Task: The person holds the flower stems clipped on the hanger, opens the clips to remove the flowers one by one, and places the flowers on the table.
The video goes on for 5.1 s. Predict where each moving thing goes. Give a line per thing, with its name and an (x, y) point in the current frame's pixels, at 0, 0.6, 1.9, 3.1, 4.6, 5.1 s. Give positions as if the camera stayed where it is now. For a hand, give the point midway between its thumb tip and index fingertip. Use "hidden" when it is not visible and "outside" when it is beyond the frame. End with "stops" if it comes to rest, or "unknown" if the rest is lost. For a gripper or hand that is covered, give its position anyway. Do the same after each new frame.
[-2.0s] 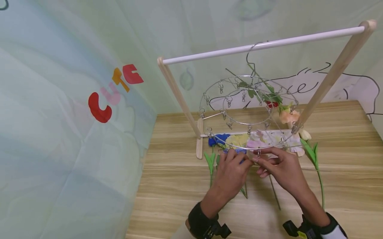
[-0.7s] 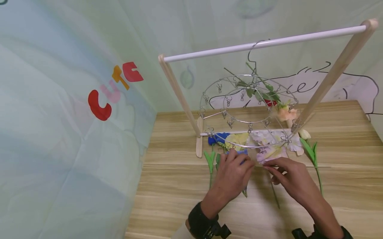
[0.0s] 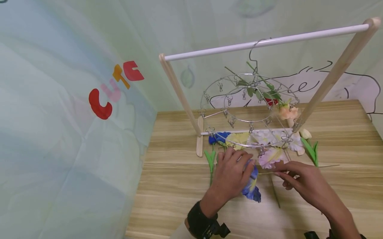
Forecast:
blue iris flower: (253, 181) (262, 182) (355, 155) (355, 127) (342, 130) (336, 129)
right hand: (266, 173) (279, 175) (338, 163) (340, 149) (333, 150) (329, 148)

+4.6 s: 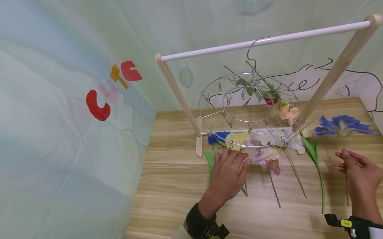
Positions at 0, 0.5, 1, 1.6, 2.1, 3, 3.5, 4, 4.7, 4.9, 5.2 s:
blue iris flower: (343, 129) (336, 128) (334, 129) (332, 131) stops
right hand: (334, 149) (330, 147) (331, 148) (328, 150) (326, 152) (326, 155) (327, 154) (325, 140) (288, 141) (283, 142) (279, 142)

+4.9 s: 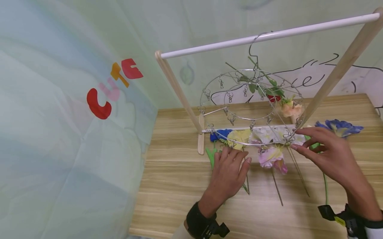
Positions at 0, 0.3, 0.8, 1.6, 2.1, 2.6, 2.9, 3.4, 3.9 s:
pink iris flower: (272, 158) (272, 158) (272, 158) (261, 159) (255, 161) (251, 161) (252, 161) (252, 160) (249, 156)
peach rose: (291, 109) (291, 109) (291, 109) (291, 114) (291, 116) (298, 125) stops
red rose: (274, 98) (274, 98) (274, 98) (276, 101) (278, 103) (283, 105) (295, 101) (294, 101) hidden
right hand: (286, 140) (282, 140) (276, 144) (267, 146) (259, 150) (252, 153) stops

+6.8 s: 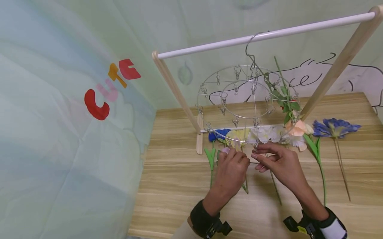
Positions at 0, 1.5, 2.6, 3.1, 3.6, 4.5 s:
pink iris flower: (238, 154) (243, 156) (257, 160) (273, 164) (290, 165) (333, 142)
left hand: (239, 161) (246, 166) stops
right hand: (246, 150) (251, 169) (270, 165) (287, 169) (303, 172) (343, 157)

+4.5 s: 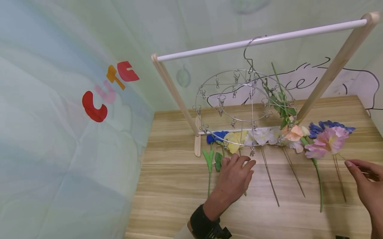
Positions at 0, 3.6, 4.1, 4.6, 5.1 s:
pink iris flower: (329, 143) hidden (360, 128) (360, 126) (360, 130)

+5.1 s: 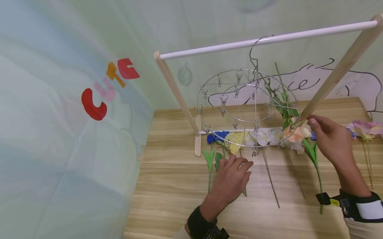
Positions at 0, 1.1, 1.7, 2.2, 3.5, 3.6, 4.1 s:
round metal clip hanger: (248, 108) (245, 106) (243, 103) (243, 101) (250, 101) stops
peach rose: (296, 133) (289, 140) (281, 147) (266, 159) (234, 144) (233, 144) (230, 143)
left hand: (243, 167) (241, 169) (241, 168) (242, 168) (243, 153) stops
right hand: (302, 118) (282, 124) (269, 134) (254, 143) (266, 154) (264, 154) (255, 154)

